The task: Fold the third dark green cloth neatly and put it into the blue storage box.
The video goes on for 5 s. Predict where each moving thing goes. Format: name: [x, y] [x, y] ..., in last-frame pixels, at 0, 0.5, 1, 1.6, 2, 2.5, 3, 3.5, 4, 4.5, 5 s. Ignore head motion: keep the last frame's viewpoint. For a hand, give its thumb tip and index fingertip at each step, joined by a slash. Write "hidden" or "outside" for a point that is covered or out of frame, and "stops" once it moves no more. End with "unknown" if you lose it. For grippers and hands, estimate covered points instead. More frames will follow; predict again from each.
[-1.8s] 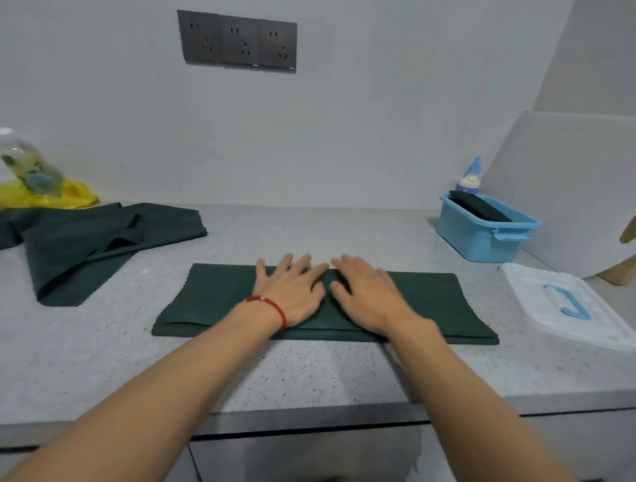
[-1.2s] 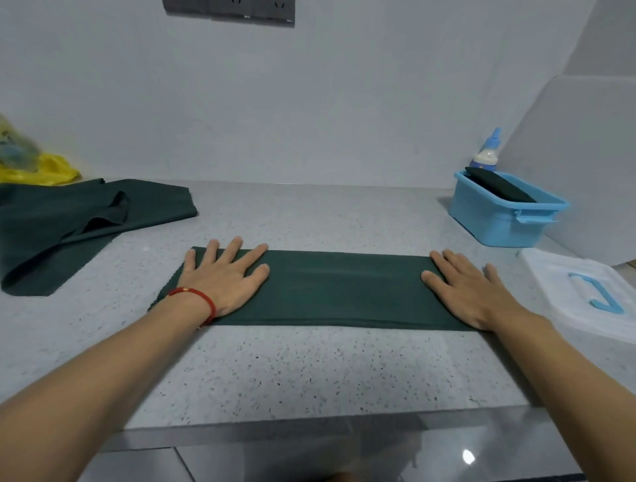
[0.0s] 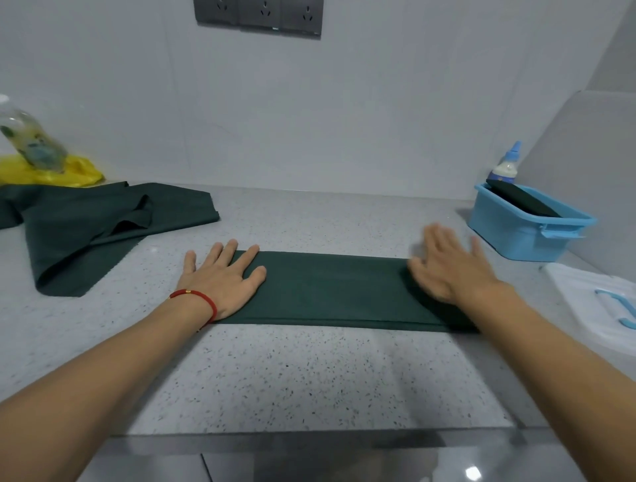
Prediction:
dark green cloth: [336, 291] [336, 291] [357, 302] [396, 308] [436, 319] [447, 313] [433, 314] [438, 311] [437, 311] [374, 325] [368, 302]
left hand: [262, 265]/[256, 241] [261, 267]/[254, 242] [246, 266]/[236, 256] [260, 214]/[262, 181] [383, 228]/[368, 201] [400, 306]/[395, 281] [430, 345]/[398, 294] [426, 343]/[402, 281] [439, 326]/[410, 274] [318, 271]/[317, 277] [312, 268]/[300, 256]
right hand: [413, 252]/[427, 225] [295, 296]/[309, 253] [310, 342]/[308, 263] [294, 340]/[298, 246] [413, 248]/[395, 287] [404, 304]/[403, 294] [458, 272]/[454, 257] [481, 291]/[488, 307] [448, 226]/[455, 243] [327, 280]/[341, 299] [390, 277]/[404, 272]

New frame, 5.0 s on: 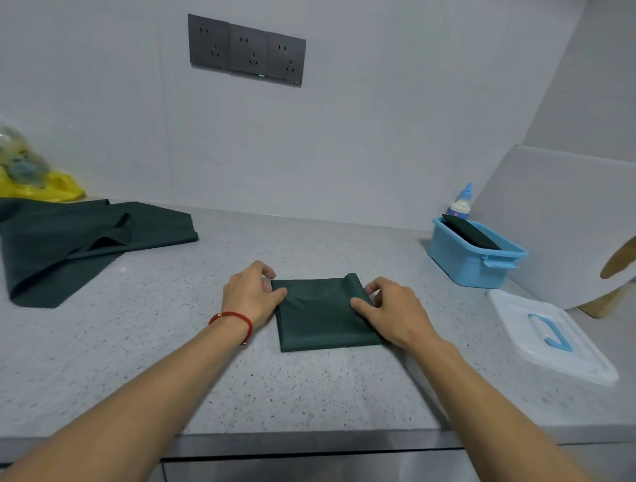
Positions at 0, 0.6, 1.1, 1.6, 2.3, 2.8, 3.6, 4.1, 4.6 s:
dark green cloth: [324, 313] [324, 318] [327, 315] [321, 315] [331, 305] [328, 299] [326, 316] [333, 320] [331, 321]
left hand: [283, 287]/[273, 275] [333, 295]/[319, 279] [311, 295]/[301, 273] [295, 293]/[290, 278] [297, 290]/[292, 256] [287, 299]/[297, 262] [276, 300]/[289, 301] [335, 333]/[345, 295] [327, 329]/[342, 303]
right hand: [353, 297]/[366, 293] [324, 302]/[325, 278] [334, 291]/[334, 272] [335, 293]/[339, 273] [355, 291]/[357, 281] [359, 297]/[356, 279] [370, 309]/[361, 306] [375, 311]/[358, 311] [338, 314]/[334, 288]

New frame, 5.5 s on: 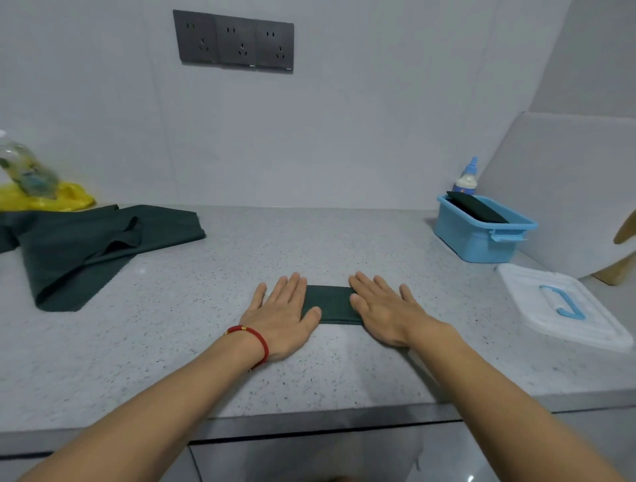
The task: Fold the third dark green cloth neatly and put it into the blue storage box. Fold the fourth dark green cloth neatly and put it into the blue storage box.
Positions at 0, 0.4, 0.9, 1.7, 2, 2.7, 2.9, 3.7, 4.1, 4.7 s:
dark green cloth: [331, 304] [336, 307] [366, 279] [501, 196] [497, 197] [493, 199] [494, 195] [470, 201] stops
dark green cloth: [97, 245] [97, 245] [97, 245] [97, 245] hidden hidden hidden [120, 243] [202, 246] [262, 251]
left hand: [316, 305]/[303, 276] [293, 314]/[298, 287] [309, 289]/[319, 243] [450, 188]/[466, 187] [446, 196]/[463, 194] [454, 194]/[469, 194] [458, 188]/[474, 185] [189, 249]/[181, 233] [253, 256]/[252, 252] [252, 251]/[245, 243]
right hand: [354, 293]/[353, 273] [371, 300]/[372, 290] [399, 288]/[408, 268] [494, 208]/[497, 207] [484, 212]/[482, 208] [466, 217]/[474, 217] [461, 220]/[473, 203] [283, 256]/[283, 245] [267, 243]/[267, 226] [339, 232]/[341, 247]

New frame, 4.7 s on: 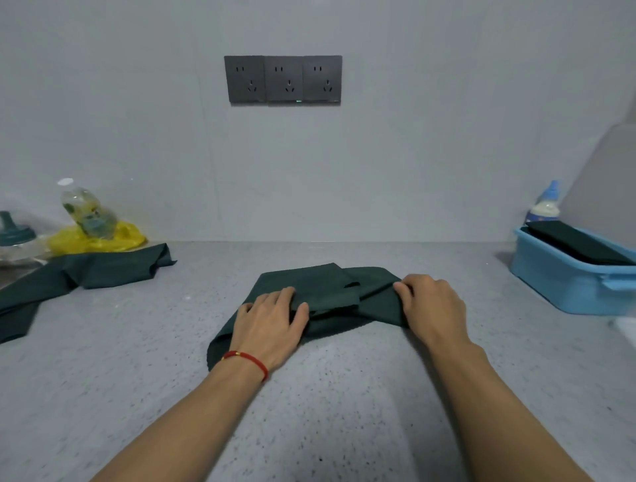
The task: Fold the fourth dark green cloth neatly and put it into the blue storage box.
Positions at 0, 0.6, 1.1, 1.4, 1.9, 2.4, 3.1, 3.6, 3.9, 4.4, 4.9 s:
dark green cloth: [313, 300] [350, 309] [348, 307] [338, 297] [355, 322] [354, 325] [342, 326] [332, 328] [312, 326] [311, 336] [329, 341]
left hand: [302, 300]/[294, 289] [304, 293]/[306, 295] [263, 282]/[262, 291] [257, 299]/[261, 266] [311, 347]/[316, 293] [311, 322]/[312, 315] [313, 332]/[306, 326] [295, 302]/[286, 287] [273, 305]/[254, 290] [290, 314]/[262, 293] [287, 312]/[261, 290]
right hand: [402, 278]/[405, 295] [401, 276]/[400, 292] [428, 275]/[418, 269] [367, 290]/[384, 242] [405, 272]/[412, 261] [400, 291]/[396, 292] [415, 282]/[420, 272] [374, 282]/[389, 273] [313, 342]/[324, 307] [362, 326]/[374, 329] [456, 354]/[451, 322]

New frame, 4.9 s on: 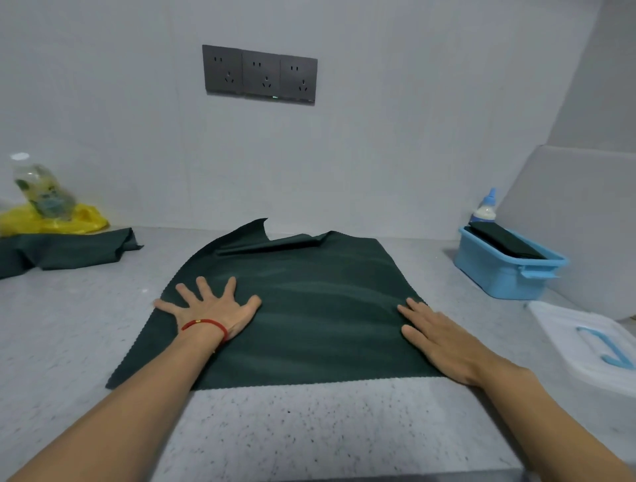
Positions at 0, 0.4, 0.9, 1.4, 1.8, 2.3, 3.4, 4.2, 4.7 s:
dark green cloth: [298, 308] [329, 314] [333, 317] [339, 347] [333, 322] [332, 290] [339, 286] [339, 287] [341, 299]
left hand: [256, 294]/[230, 275] [284, 304]/[254, 282] [367, 409]/[358, 351] [385, 475]/[367, 400] [327, 414]/[337, 378] [240, 281]/[234, 277] [265, 261]/[252, 255] [291, 289]/[287, 269] [263, 296]/[257, 276]
right hand: [403, 327]/[400, 303] [373, 335]/[371, 309] [378, 406]/[365, 345] [453, 474]/[415, 416] [482, 370]/[468, 362] [444, 299]/[443, 295] [436, 276]/[446, 274] [387, 296]/[397, 278] [429, 310]/[440, 292]

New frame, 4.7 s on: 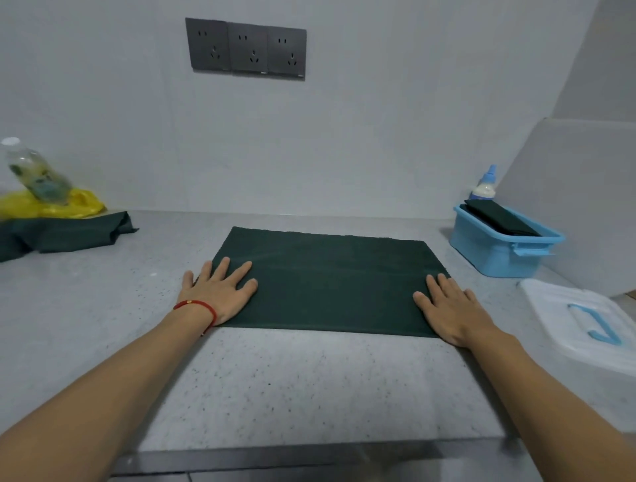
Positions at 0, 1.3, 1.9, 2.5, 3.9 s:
dark green cloth: [331, 281] [335, 300] [338, 316] [340, 319] [333, 319]
left hand: [253, 279]/[248, 259] [243, 235]/[251, 233] [191, 326]/[223, 315] [198, 321]/[219, 315] [256, 293]/[253, 269]
right hand: [420, 292]/[432, 273] [431, 256]/[427, 250] [480, 339]/[466, 329] [487, 355]/[471, 353] [409, 290]/[422, 265]

